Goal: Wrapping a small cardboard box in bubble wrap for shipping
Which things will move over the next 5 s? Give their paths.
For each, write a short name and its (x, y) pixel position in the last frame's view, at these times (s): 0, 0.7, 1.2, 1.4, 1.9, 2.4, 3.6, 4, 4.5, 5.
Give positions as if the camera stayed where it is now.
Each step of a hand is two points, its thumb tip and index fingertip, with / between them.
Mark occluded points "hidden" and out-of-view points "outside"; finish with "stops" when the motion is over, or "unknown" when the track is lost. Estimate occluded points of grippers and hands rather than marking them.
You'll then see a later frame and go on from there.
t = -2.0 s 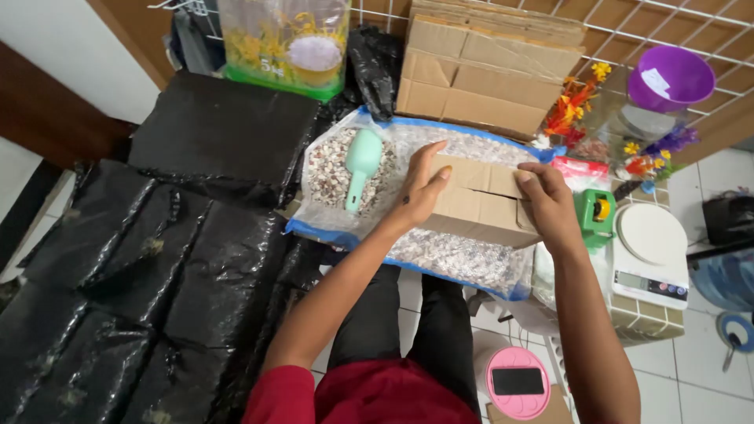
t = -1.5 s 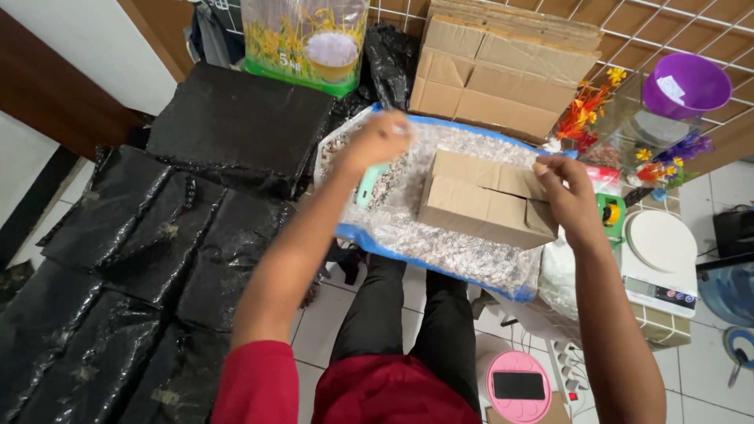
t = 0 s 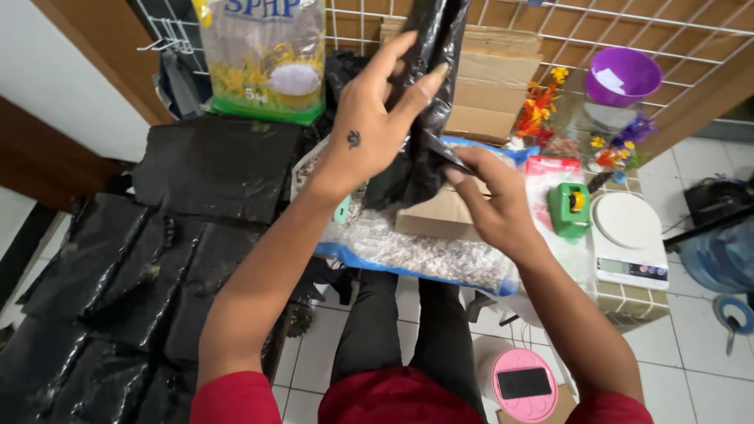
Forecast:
black bubble wrap sheet: (422, 106) (458, 156) (434, 180) (430, 193) (431, 197) (430, 203) (438, 170) (432, 179) (423, 166) (427, 168)
left hand: (435, 82)/(419, 31) (365, 31)/outside (328, 80)/(308, 63) (328, 106)/(311, 98) (334, 100)/(307, 76) (436, 321)/(439, 307) (392, 289)/(396, 295) (395, 288)/(397, 293) (393, 301)/(396, 293) (383, 308)/(385, 312)
right hand: (453, 172)/(446, 163) (631, 166)/(646, 149) (604, 132)/(608, 121) (592, 125)/(605, 117) (443, 261)/(442, 226) (457, 225)/(457, 220) (441, 45)/(455, 27) (412, 124)/(421, 126) (421, 74)/(424, 16) (433, 71)/(427, 40)

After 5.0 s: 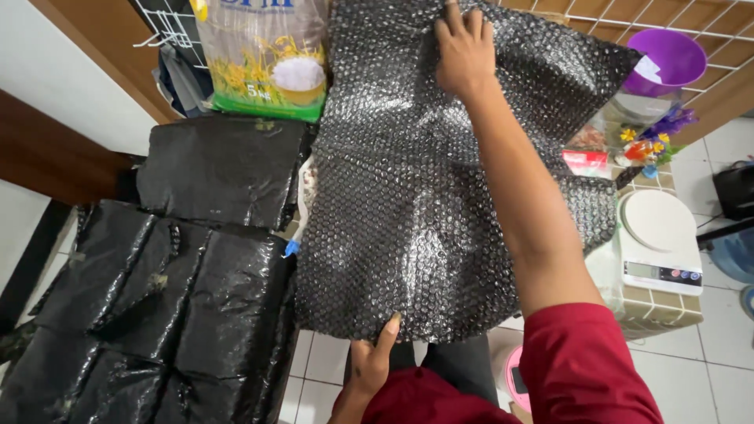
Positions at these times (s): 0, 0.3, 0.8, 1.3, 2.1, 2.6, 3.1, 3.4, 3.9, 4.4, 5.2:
small cardboard box: hidden hidden hidden hidden hidden (700, 228) (743, 195) (497, 216) (471, 221) (480, 221) (474, 224)
black bubble wrap sheet: (442, 171) (440, 167) (441, 169) (448, 174) (448, 169) (455, 177) (444, 189) (440, 171) (443, 181) stops
left hand: (396, 321)/(398, 325) (397, 320)/(389, 295) (405, 317)/(400, 291) (398, 311)/(392, 283) (391, 306)/(392, 285) (404, 318)/(402, 298) (403, 334)/(399, 318) (409, 347)/(416, 345) (401, 355)/(403, 340) (389, 351)/(400, 349) (403, 359)/(413, 350)
right hand: (447, 62)/(441, 28) (424, 59)/(418, 16) (485, 81)/(486, 50) (580, 248)/(572, 252) (564, 219)/(563, 197) (751, 228)/outside outside (571, 217)/(562, 212) (535, 212)/(535, 205) (550, 215)/(545, 206) (543, 212)/(543, 203)

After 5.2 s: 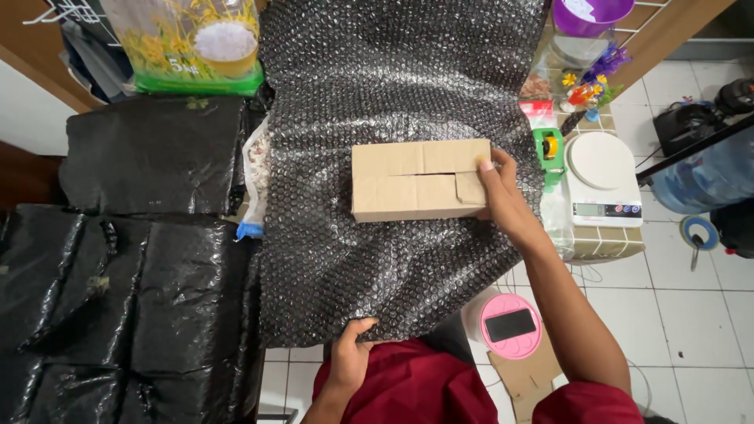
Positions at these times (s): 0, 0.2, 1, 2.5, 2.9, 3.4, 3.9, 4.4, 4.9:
black bubble wrap sheet: (395, 147) (396, 145) (397, 145) (404, 118) (404, 117) (400, 118) (398, 113) stops
left hand: (372, 325)/(381, 315) (368, 320)/(377, 306) (363, 280)/(378, 271) (389, 158)/(379, 128) (393, 160)/(384, 131) (405, 154)/(399, 139) stops
right hand: (485, 160)/(488, 153) (483, 158)/(481, 155) (418, 297)/(440, 242) (516, 143)/(526, 133) (561, 139)/(584, 111) (522, 204)/(522, 169) (508, 199)/(501, 178) (506, 193)/(497, 177) (529, 183)/(521, 182)

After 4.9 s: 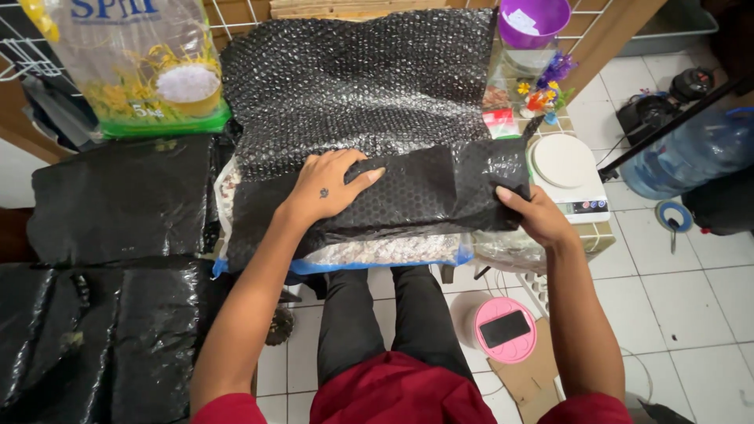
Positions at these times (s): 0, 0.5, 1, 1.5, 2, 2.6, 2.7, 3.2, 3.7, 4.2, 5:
left hand: (378, 173)/(365, 165) (379, 174)/(368, 155) (394, 173)/(412, 150) (403, 179)/(409, 160) (402, 172)/(430, 145) (426, 175)/(437, 165) (427, 175)/(437, 165) (431, 175)/(442, 166) (435, 178)/(452, 157) (429, 177)/(445, 145) (426, 183)/(404, 166)
right hand: (499, 192)/(491, 191) (514, 185)/(509, 190) (489, 167)/(485, 152) (443, 163)/(436, 155) (439, 163)/(435, 135) (438, 165)/(435, 136) (438, 163)/(434, 137) (466, 179)/(457, 154) (457, 162)/(453, 157) (444, 194)/(443, 181) (447, 173)/(438, 175)

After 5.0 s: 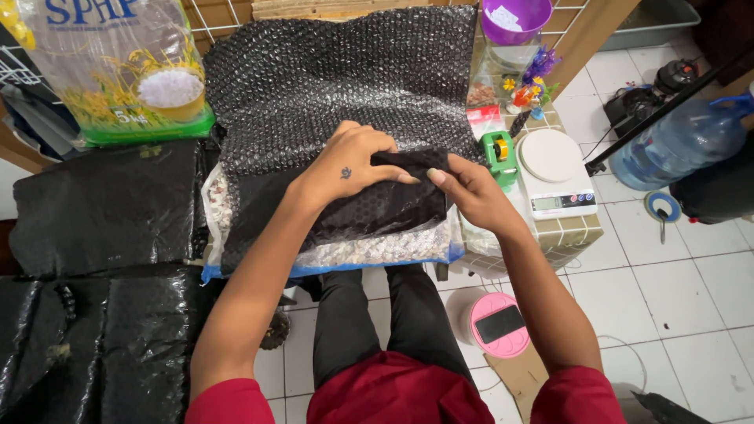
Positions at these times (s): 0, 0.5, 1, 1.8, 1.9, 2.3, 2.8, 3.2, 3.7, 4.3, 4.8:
left hand: (412, 181)/(390, 165) (410, 177)/(383, 159) (401, 160)/(375, 156) (399, 154)/(370, 159) (399, 153)/(369, 159) (401, 148)/(368, 159) (441, 180)/(432, 149) (440, 176)/(426, 147) (433, 185)/(433, 154) (439, 203)/(439, 160) (445, 220)/(445, 175)
right hand: (432, 171)/(424, 173) (431, 177)/(452, 134) (433, 171)/(439, 150) (421, 156)/(427, 152) (422, 154)/(429, 147) (426, 154)/(430, 143) (428, 154)/(429, 144) (432, 148)/(428, 142) (441, 177)/(430, 151) (451, 168)/(425, 156) (418, 167)/(413, 153)

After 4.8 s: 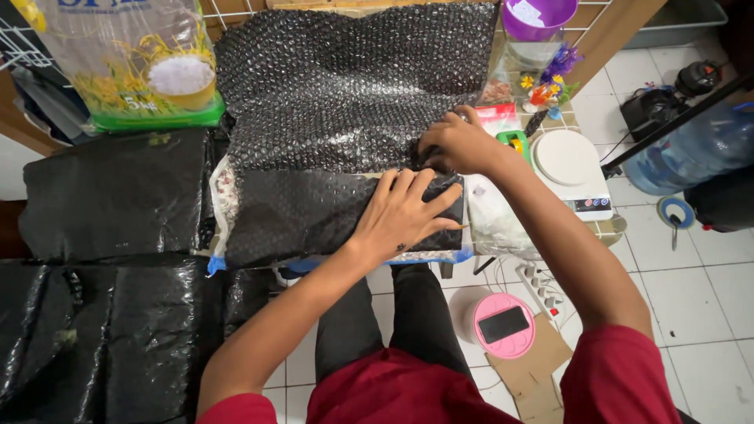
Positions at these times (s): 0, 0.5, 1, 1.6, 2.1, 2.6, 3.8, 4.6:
black bubble wrap sheet: (351, 135) (347, 138) (341, 140) (343, 136) (339, 136) (345, 121) stops
left hand: (459, 224)/(461, 178) (459, 228)/(463, 183) (457, 222)/(456, 181) (452, 200)/(445, 168) (450, 198)/(449, 166) (454, 208)/(449, 173) (456, 219)/(451, 177) (457, 214)/(445, 182)
right hand: (431, 166)/(426, 151) (401, 165)/(401, 166) (393, 153)/(401, 159) (393, 143)/(394, 151) (450, 37)/(471, 28) (481, 21)/outside (406, 155)/(406, 160) (386, 158)/(389, 162)

